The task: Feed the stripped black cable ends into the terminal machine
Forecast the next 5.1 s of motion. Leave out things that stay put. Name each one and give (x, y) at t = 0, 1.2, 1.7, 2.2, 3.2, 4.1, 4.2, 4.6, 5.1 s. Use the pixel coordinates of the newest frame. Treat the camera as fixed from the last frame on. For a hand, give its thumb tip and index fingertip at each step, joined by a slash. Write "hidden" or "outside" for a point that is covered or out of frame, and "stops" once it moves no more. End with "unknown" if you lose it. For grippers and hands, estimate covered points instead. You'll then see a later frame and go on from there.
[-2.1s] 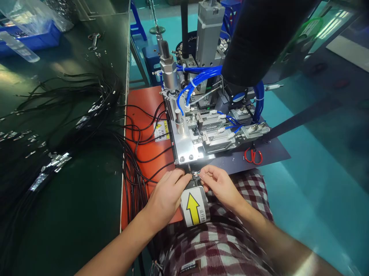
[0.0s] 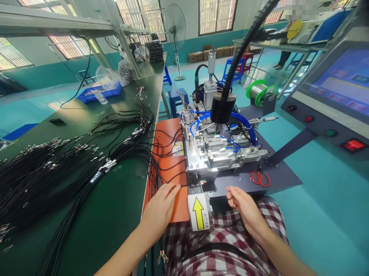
black cable with stripped end: hidden (169, 207) (177, 211) (199, 193) (202, 187) stops
left hand: (171, 199)/(180, 188) (155, 190)/(165, 188) (171, 206)/(173, 211) (200, 195)/(206, 190) (207, 184)/(206, 185) (207, 188)/(204, 192) stops
right hand: (230, 187)/(227, 192) (192, 213)/(183, 219) (205, 196)/(197, 200) (203, 194)/(203, 191) (203, 188)/(206, 197) (208, 183)/(209, 191) (207, 184)/(209, 190) stops

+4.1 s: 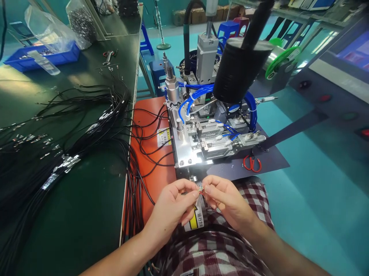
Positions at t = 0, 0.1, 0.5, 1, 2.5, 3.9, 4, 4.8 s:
black cable with stripped end: (198, 191) (198, 191) (198, 190) (198, 190) (198, 192) (194, 179) stops
left hand: (202, 191)/(198, 195) (201, 190)/(199, 194) (201, 190)/(198, 193) (201, 190)/(198, 193) (203, 194)/(196, 199) (186, 187)/(196, 181) stops
right hand: (203, 186)/(204, 193) (202, 188)/(204, 193) (201, 188)/(204, 194) (202, 190)/(203, 193) (199, 189)/(203, 197) (199, 175)/(202, 182) stops

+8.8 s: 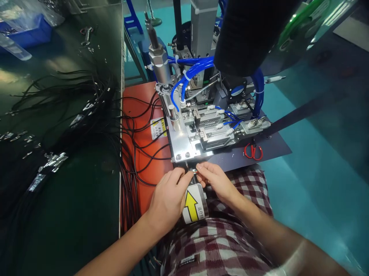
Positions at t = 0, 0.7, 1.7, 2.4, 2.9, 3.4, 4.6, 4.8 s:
black cable with stripped end: (193, 172) (176, 179) (169, 178) hidden hidden hidden hidden hidden
black cable with stripped end: hidden hidden hidden (147, 222) (168, 204) (191, 193) (195, 188) (195, 186)
left hand: (184, 183)/(192, 173) (165, 197)/(177, 180) (162, 175)/(167, 161) (128, 210)/(137, 215) (142, 204)/(142, 212) (191, 195)/(196, 186) (198, 190)/(200, 195) (200, 188)/(201, 195)
right hand: (195, 164)/(200, 176) (196, 166)/(200, 175) (226, 174)/(220, 178) (208, 208)/(202, 212) (214, 207)/(201, 205) (205, 187)/(206, 188) (206, 179)/(201, 177) (203, 181)/(203, 185)

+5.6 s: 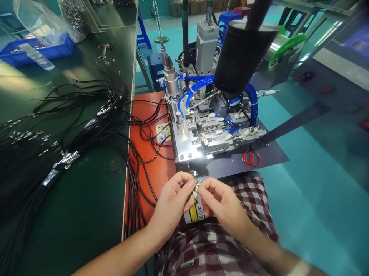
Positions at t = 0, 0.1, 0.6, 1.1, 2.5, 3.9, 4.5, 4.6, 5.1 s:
black cable with stripped end: (195, 186) (196, 186) (199, 185) (200, 188) (206, 201) (193, 178) (195, 173) stops
left hand: (197, 178)/(194, 186) (198, 179)/(196, 185) (200, 183)/(198, 190) (201, 184)/(198, 189) (209, 200)/(203, 204) (188, 180)/(192, 182) (185, 180)/(195, 174) stops
right hand: (198, 187)/(203, 198) (197, 187)/(202, 197) (208, 181)/(208, 185) (205, 186)/(206, 192) (207, 197)/(210, 201) (201, 174)/(205, 181) (200, 171)/(202, 177) (201, 171)/(202, 177) (205, 168)/(207, 173)

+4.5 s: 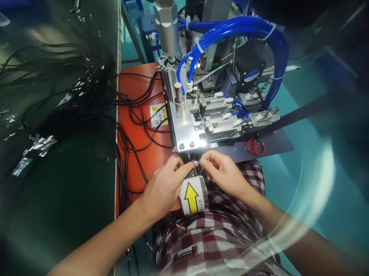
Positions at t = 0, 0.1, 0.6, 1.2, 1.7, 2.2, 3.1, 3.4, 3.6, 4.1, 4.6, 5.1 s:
right hand: (201, 161)/(202, 168) (201, 161)/(203, 167) (206, 158)/(208, 163) (198, 160)/(201, 166) (199, 160)/(201, 165) (199, 160)/(202, 166) (201, 160)/(202, 166) (202, 161)/(203, 168) (200, 161)/(203, 167) (199, 160)/(202, 168) (199, 159)/(198, 162) (201, 161)/(201, 165)

